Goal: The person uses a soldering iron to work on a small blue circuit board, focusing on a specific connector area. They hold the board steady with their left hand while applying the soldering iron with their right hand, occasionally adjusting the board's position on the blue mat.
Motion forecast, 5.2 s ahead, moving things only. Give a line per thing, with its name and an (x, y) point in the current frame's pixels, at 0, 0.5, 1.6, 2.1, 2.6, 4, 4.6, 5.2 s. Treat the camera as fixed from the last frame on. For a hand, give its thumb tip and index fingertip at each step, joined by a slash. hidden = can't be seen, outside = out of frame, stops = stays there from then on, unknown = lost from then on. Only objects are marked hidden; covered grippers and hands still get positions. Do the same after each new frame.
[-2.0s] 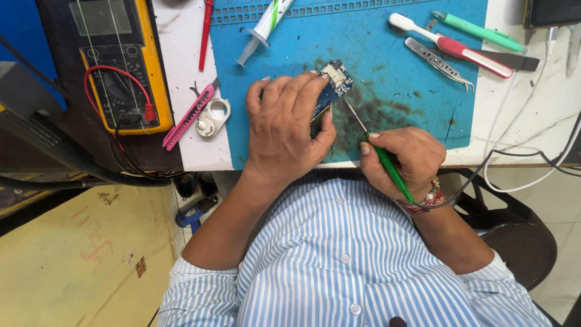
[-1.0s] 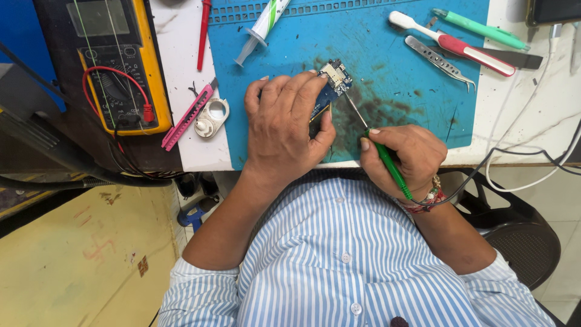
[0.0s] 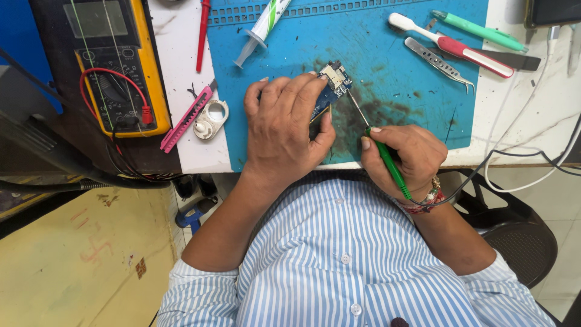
right hand: (367, 139)/(377, 132) (367, 138)/(376, 132) (369, 134)/(379, 128) (369, 132)/(378, 126) (370, 131)/(379, 125) (371, 128)/(381, 121) (372, 133)/(381, 129) (367, 137)/(375, 131)

